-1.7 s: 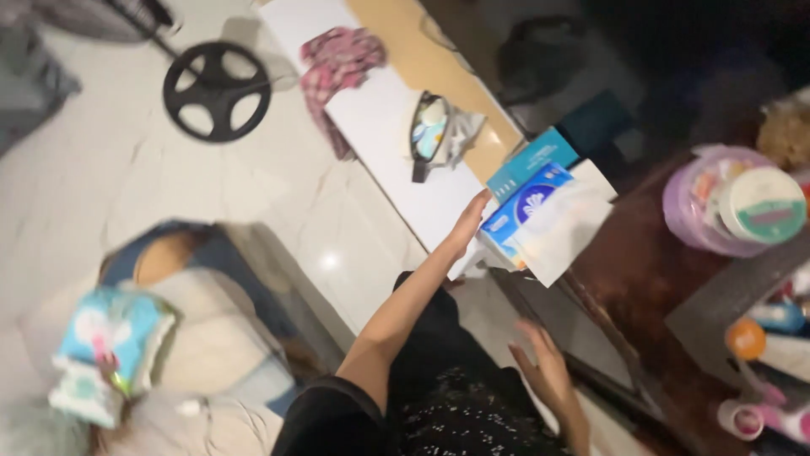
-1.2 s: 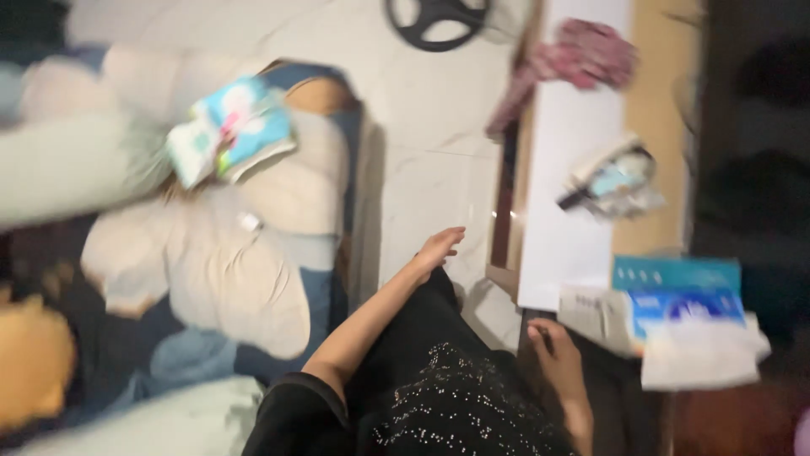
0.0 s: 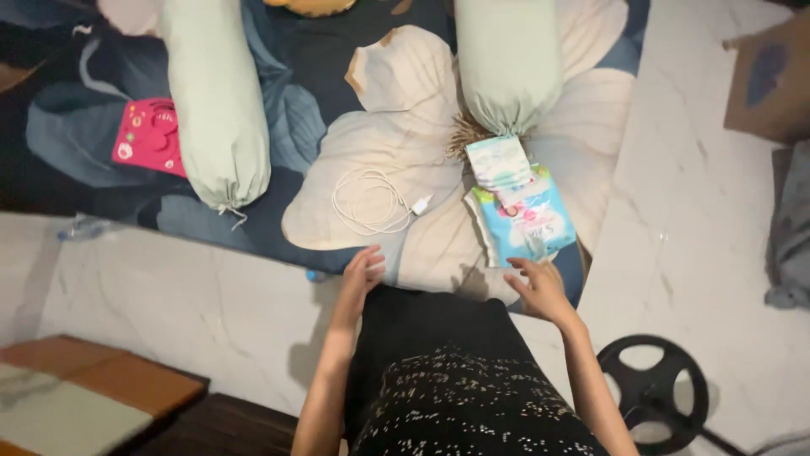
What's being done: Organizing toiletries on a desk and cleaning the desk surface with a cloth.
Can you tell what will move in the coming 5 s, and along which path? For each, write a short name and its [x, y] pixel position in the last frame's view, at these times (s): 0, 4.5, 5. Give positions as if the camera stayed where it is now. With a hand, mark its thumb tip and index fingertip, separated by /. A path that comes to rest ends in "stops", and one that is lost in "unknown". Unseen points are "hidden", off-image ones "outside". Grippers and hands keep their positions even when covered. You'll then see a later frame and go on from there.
right hand: [508, 274]/[510, 257] [483, 337]/[460, 322] outside

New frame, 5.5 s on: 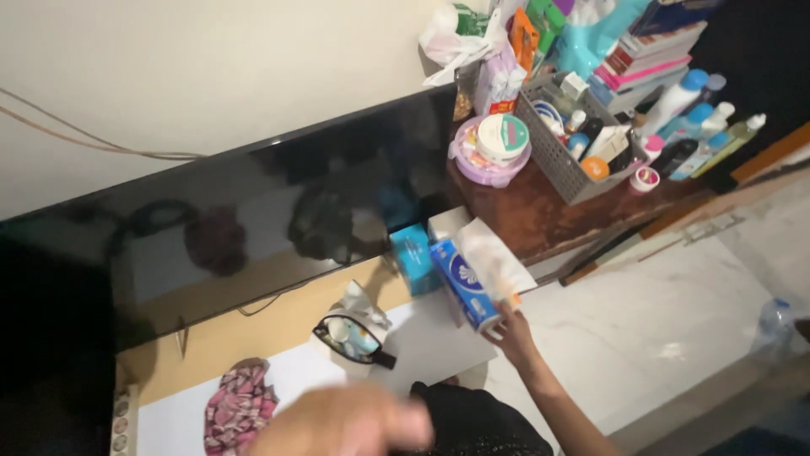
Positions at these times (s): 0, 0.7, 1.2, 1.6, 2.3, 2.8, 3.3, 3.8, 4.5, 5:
blue tissue pack: [478, 275] [542, 209] stops
cream zippered toiletry pouch: [351, 339] [351, 339] [351, 339] [338, 338] [351, 336] [376, 347] [382, 363] [386, 384] outside outside
left hand: [328, 427]/[379, 371] [401, 333]/[393, 295] [372, 441]/[358, 422] outside outside [366, 402]/[366, 400] [371, 389]/[381, 383] [389, 387]/[388, 403] outside outside
right hand: [499, 300]/[494, 300] [552, 267]/[541, 266] [413, 332]/[409, 333] [355, 373]/[358, 356] [367, 361]/[375, 355] [397, 369]/[403, 364] [412, 370]/[414, 361] [420, 378]/[419, 370] outside outside

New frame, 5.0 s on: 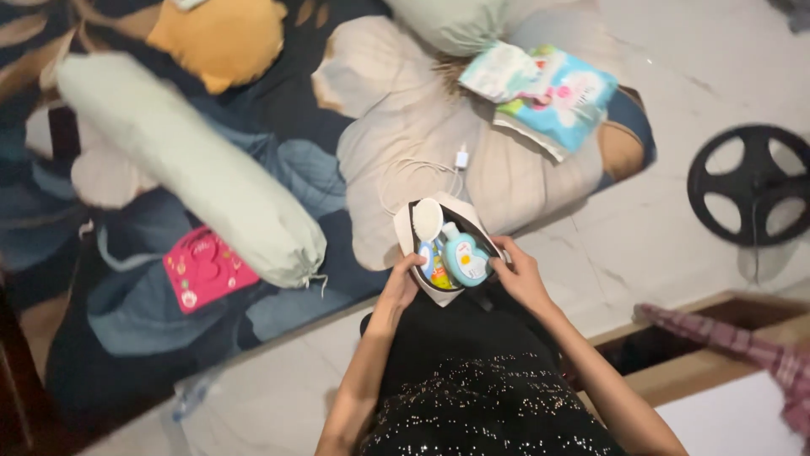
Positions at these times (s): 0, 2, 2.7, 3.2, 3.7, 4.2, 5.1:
crumpled white tissue: outside outside outside [800, 424] [741, 342] [742, 406] outside
right hand: [491, 258]/[489, 238] [648, 341]/[673, 338] [777, 409]/[788, 428] outside [763, 357]/[782, 358] [803, 444]/outside outside

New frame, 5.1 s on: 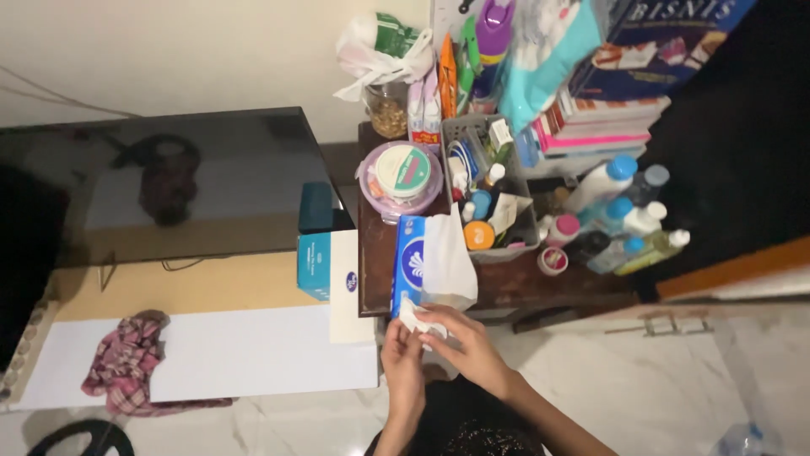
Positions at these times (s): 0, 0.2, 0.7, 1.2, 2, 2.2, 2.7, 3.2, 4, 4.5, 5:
crumpled white tissue: [421, 320] [425, 310] [437, 307] [501, 166] [492, 146] [504, 138] hidden hidden hidden hidden hidden
pink plaid cloth: [127, 360] [127, 360] [127, 360] [127, 360] [127, 360] [127, 360] [127, 360] [127, 360] [175, 313] [161, 320] [116, 389]
cream power strip: [25, 351] [25, 351] [25, 351] [25, 351] [25, 351] [25, 351] [25, 351] [25, 351] [25, 351] [44, 323] [51, 305]
left hand: [419, 331]/[415, 312] [422, 318]/[419, 303] [423, 311]/[429, 303] [431, 308]/[423, 290] [410, 313]/[400, 295] [382, 332]/[373, 312] outside/[264, 429] outside [89, 392]/[55, 384] [59, 378]/[42, 367] [66, 363]/[47, 351]
right hand: [425, 340]/[419, 314] [440, 318]/[426, 297] [447, 321]/[437, 293] [501, 182]/[506, 161] [495, 152]/[494, 145] [513, 140]/[515, 134] [300, 386]/[273, 364] [162, 434]/[152, 403] [171, 315]/[172, 297] [156, 326]/[151, 306] [103, 399]/[111, 391]

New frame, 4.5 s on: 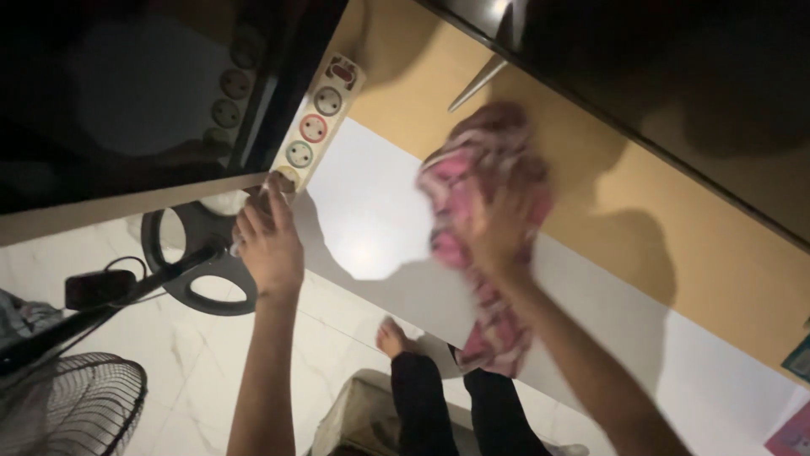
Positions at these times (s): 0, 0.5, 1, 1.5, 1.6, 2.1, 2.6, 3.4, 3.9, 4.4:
pink plaid cloth: [485, 209] [354, 258] [677, 413] [522, 257] [561, 225] [725, 329] outside outside outside outside
teal box: [799, 357] [799, 357] [799, 357] [799, 357] [799, 357] [799, 357] [799, 357] outside [619, 292] [534, 224]
cream power strip: [310, 130] [381, 141] [436, 183] stops
left hand: [286, 213]/[263, 180] [319, 218]/[292, 180] [343, 217]/[313, 179] [443, 254]/[449, 247] [451, 256]/[460, 249] [463, 268]/[435, 224] [505, 295]/[494, 247] outside [669, 412]/[809, 420] [563, 352]/[686, 243]
right hand: [460, 201]/[477, 164] [342, 275]/[348, 258] [651, 396]/[699, 401] [486, 251]/[510, 216] [529, 205]/[569, 176] [760, 285]/[806, 278] [692, 435]/[759, 455] [689, 432]/[739, 448] [689, 432]/[737, 446] [685, 437]/[734, 452]

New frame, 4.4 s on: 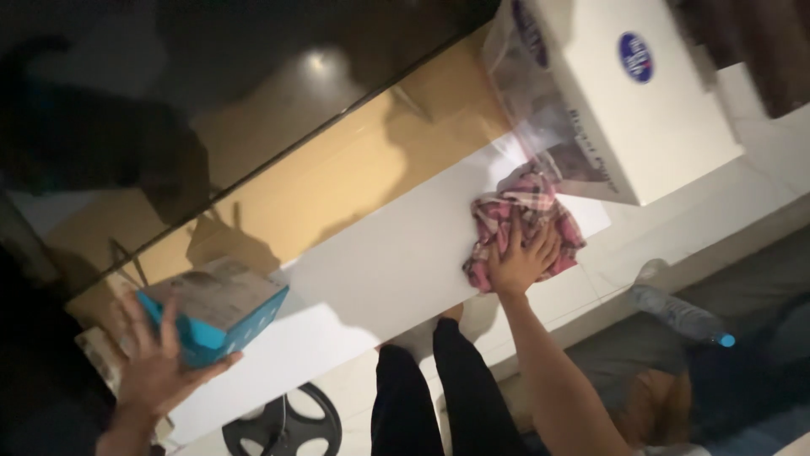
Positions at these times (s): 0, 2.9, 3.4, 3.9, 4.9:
pink plaid cloth: [523, 231] [507, 211] [568, 335] [506, 245] outside
teal box: [215, 310] hidden [205, 393] stops
white breast pump box: [607, 95] hidden [295, 328] [296, 316] [344, 278]
right hand: [493, 238]/[515, 210] [482, 194]/[503, 157] [547, 341]/[569, 321] [483, 247]/[495, 216] outside

